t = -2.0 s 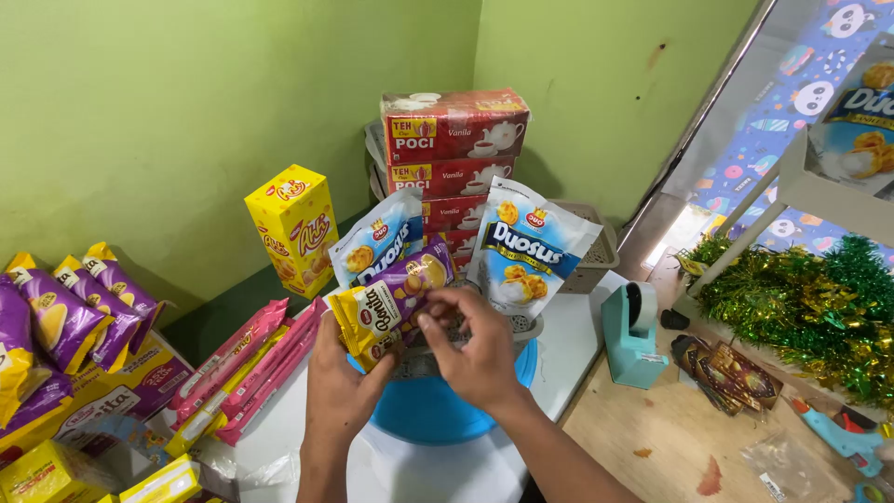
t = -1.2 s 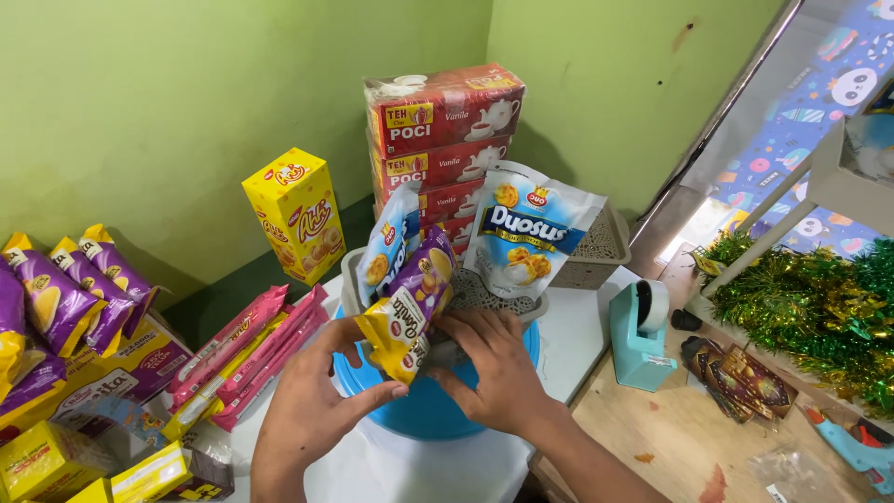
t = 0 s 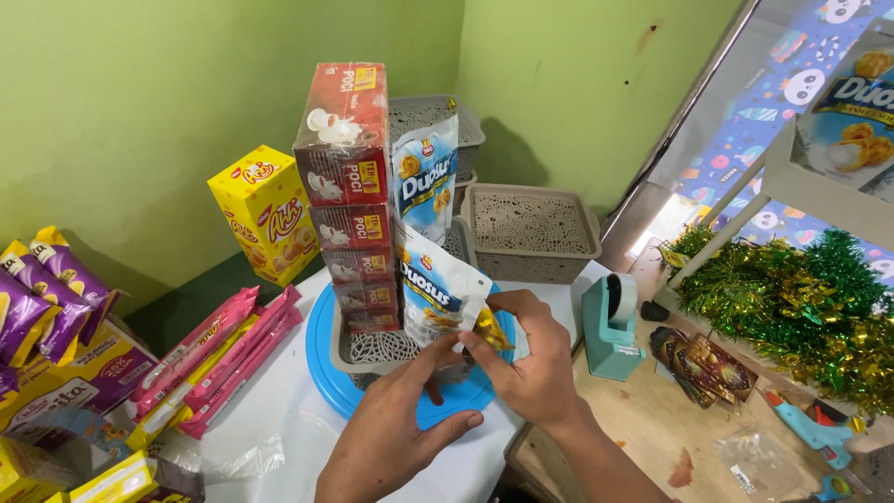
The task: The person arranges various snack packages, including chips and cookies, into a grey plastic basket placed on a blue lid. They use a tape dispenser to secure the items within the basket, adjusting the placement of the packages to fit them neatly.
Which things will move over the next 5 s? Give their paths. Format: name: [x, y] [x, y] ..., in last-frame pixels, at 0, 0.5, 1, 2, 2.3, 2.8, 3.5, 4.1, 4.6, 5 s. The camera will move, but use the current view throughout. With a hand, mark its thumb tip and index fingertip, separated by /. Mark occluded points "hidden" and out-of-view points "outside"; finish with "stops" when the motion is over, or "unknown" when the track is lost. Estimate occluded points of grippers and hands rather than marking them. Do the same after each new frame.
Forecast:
joined pair of purple and yellow Bonita packets: [489, 326] [481, 332] [463, 297] stops
strip of clear tape: hidden hidden hidden hidden hidden hidden hidden [626, 368] [632, 367] [601, 404]
left hand: [480, 419]/[459, 334] [465, 424]/[447, 344] [634, 438]/[625, 427] [640, 349]/[634, 371] [636, 358]/[629, 379] [635, 364]/[628, 379] [639, 365]/[626, 382] [634, 371]/[618, 383] [641, 375]/[632, 379] [607, 413]/[599, 420]
right hand: [467, 333]/[484, 305] [479, 354]/[490, 311] [628, 344]/[636, 314] [637, 353]/[649, 309] [633, 361]/[634, 312] [635, 360]/[626, 315] [622, 358]/[628, 312] [630, 352]/[626, 314] [612, 373]/[627, 314] [642, 372]/[665, 323]

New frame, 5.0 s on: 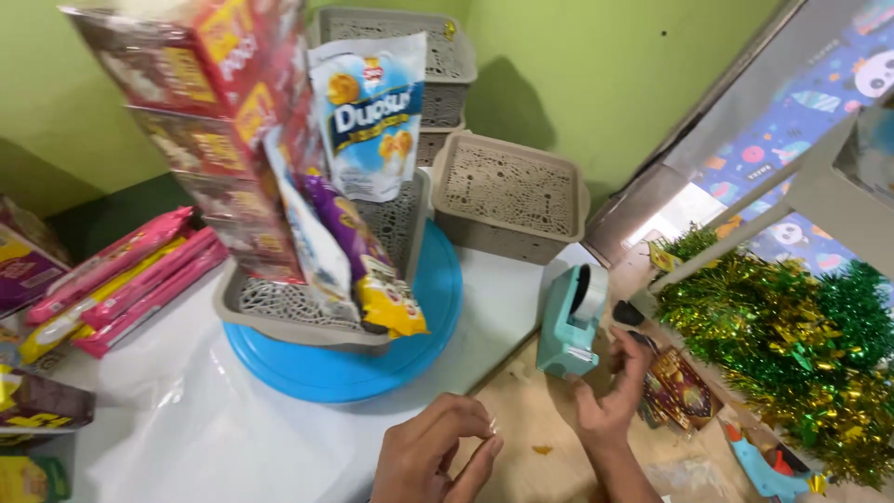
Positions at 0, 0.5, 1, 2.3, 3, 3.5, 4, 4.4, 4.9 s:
joined pair of purple and yellow Bonita packets: [363, 258] [363, 258] [363, 258] [364, 318] [355, 314] [350, 314] [348, 308] [346, 305] [336, 301]
strip of clear tape: [493, 426] [362, 439] [271, 410] [319, 342] [329, 334] [331, 333] [330, 328] [330, 325] [318, 327]
left hand: [498, 438]/[486, 445] [360, 451]/[363, 440] [245, 397]/[243, 398] [296, 339]/[302, 335] [313, 335]/[307, 335] [322, 336]/[303, 334] [329, 331]/[300, 332] [326, 331]/[238, 368] [306, 312]/[289, 314]
right hand: [575, 380]/[614, 330] [343, 474]/[353, 432] [285, 428]/[288, 423] [334, 357]/[367, 309] [352, 336]/[347, 322] [350, 341]/[342, 327] [340, 336]/[341, 324] [341, 335]/[342, 322] [329, 341]/[331, 328]

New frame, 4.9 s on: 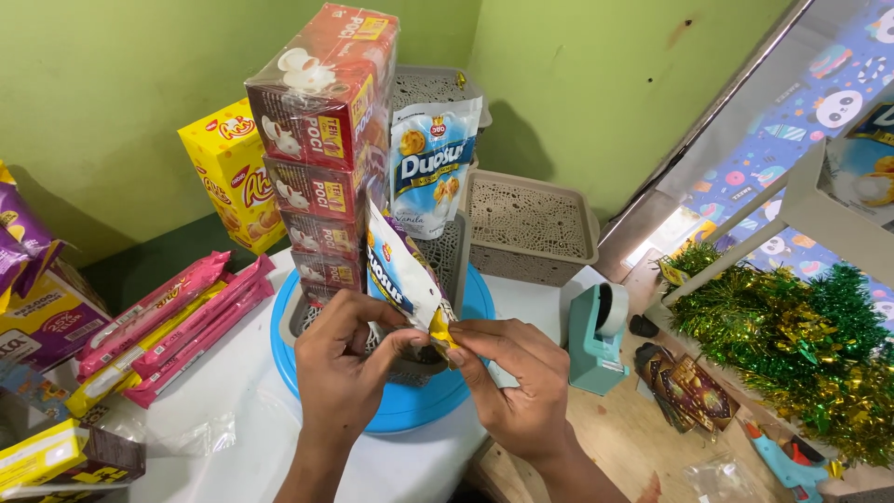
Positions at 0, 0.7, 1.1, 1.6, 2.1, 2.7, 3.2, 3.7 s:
grey perforated basket with attached tea boxes and pouches: [384, 310] [384, 310] [390, 321] [399, 292] [407, 317] [396, 319] stops
round blue turntable lid: [383, 354] [383, 354] [387, 368] [387, 364] [382, 378] [390, 378] stops
joined pair of purple and yellow Bonita packets: [439, 316] [437, 318] [439, 313] [439, 313] [343, 289] stops
left hand: [421, 324]/[402, 328] [407, 326]/[391, 324] [343, 332]/[324, 330] [265, 304]/[254, 300] [342, 351]/[275, 271] [344, 350]/[312, 287] [340, 352]/[306, 292] [341, 349]/[290, 288]
right hand: [453, 348]/[451, 337] [448, 365]/[447, 317] [490, 317]/[462, 295] [465, 364]/[434, 318] [420, 370]/[429, 325] [389, 344]/[399, 278] [383, 347]/[386, 295] [382, 357]/[392, 291]

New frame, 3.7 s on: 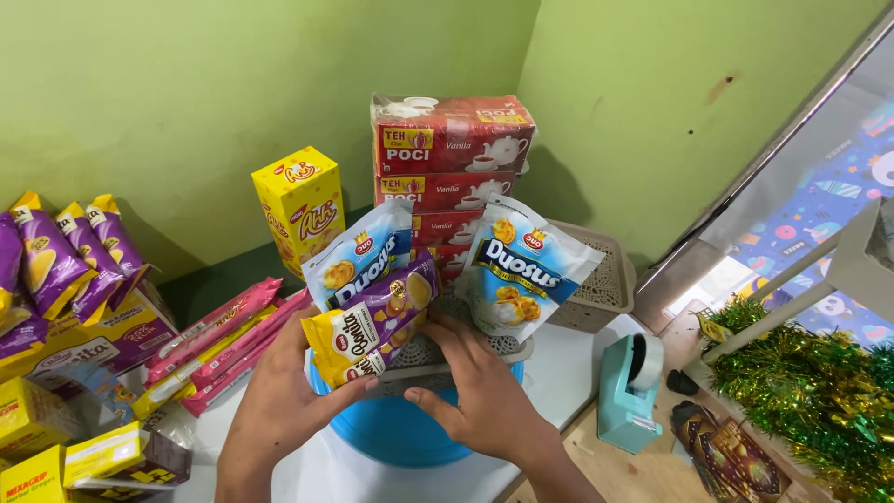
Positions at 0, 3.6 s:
joined pair of purple and yellow Bonita packets: [373, 321] [374, 301]
left hand: [373, 378]/[333, 317] [130, 274]/[106, 248]

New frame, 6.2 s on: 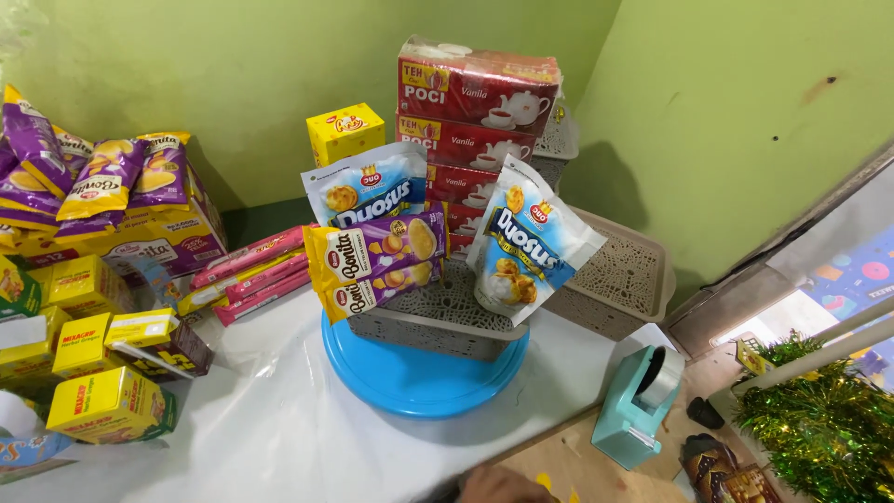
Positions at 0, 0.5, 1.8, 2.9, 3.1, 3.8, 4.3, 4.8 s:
purple and yellow Bonita packet: hidden [535, 493] [525, 499] [550, 500] outside outside outside outside
purple and yellow Bonita packet: hidden [564, 501] outside outside outside outside outside outside

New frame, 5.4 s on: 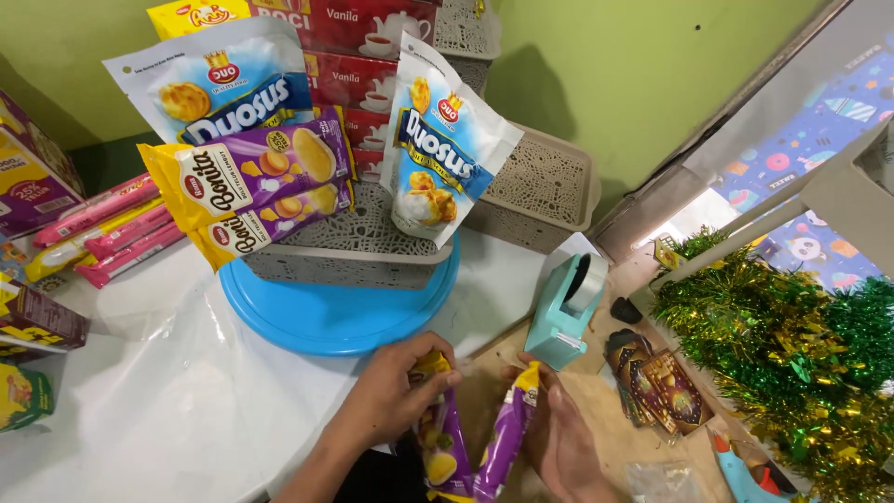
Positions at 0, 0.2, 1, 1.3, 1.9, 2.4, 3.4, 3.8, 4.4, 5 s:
purple and yellow Bonita packet: [440, 430] [435, 424] [486, 449] [461, 411] [435, 403] [378, 378] [463, 431] [472, 438] [472, 438] [480, 438]
purple and yellow Bonita packet: [508, 433] [502, 429] [552, 447] [539, 435] [552, 407] [559, 419] [521, 431] [522, 433] stops
left hand: [458, 375]/[449, 370] [457, 371]/[461, 329] [483, 501]/[475, 463] [479, 463]/[468, 408] [453, 447]/[444, 388] [412, 432]/[394, 373] [493, 478]/[474, 414] [499, 480]/[485, 428] [491, 471]/[483, 433] [487, 452]/[491, 424]
right hand: [553, 390]/[521, 361] [504, 404]/[525, 360] [559, 448]/[549, 368] [545, 403]/[543, 362] [529, 406]/[605, 350] [546, 406]/[549, 370] [527, 403]/[513, 382] stops

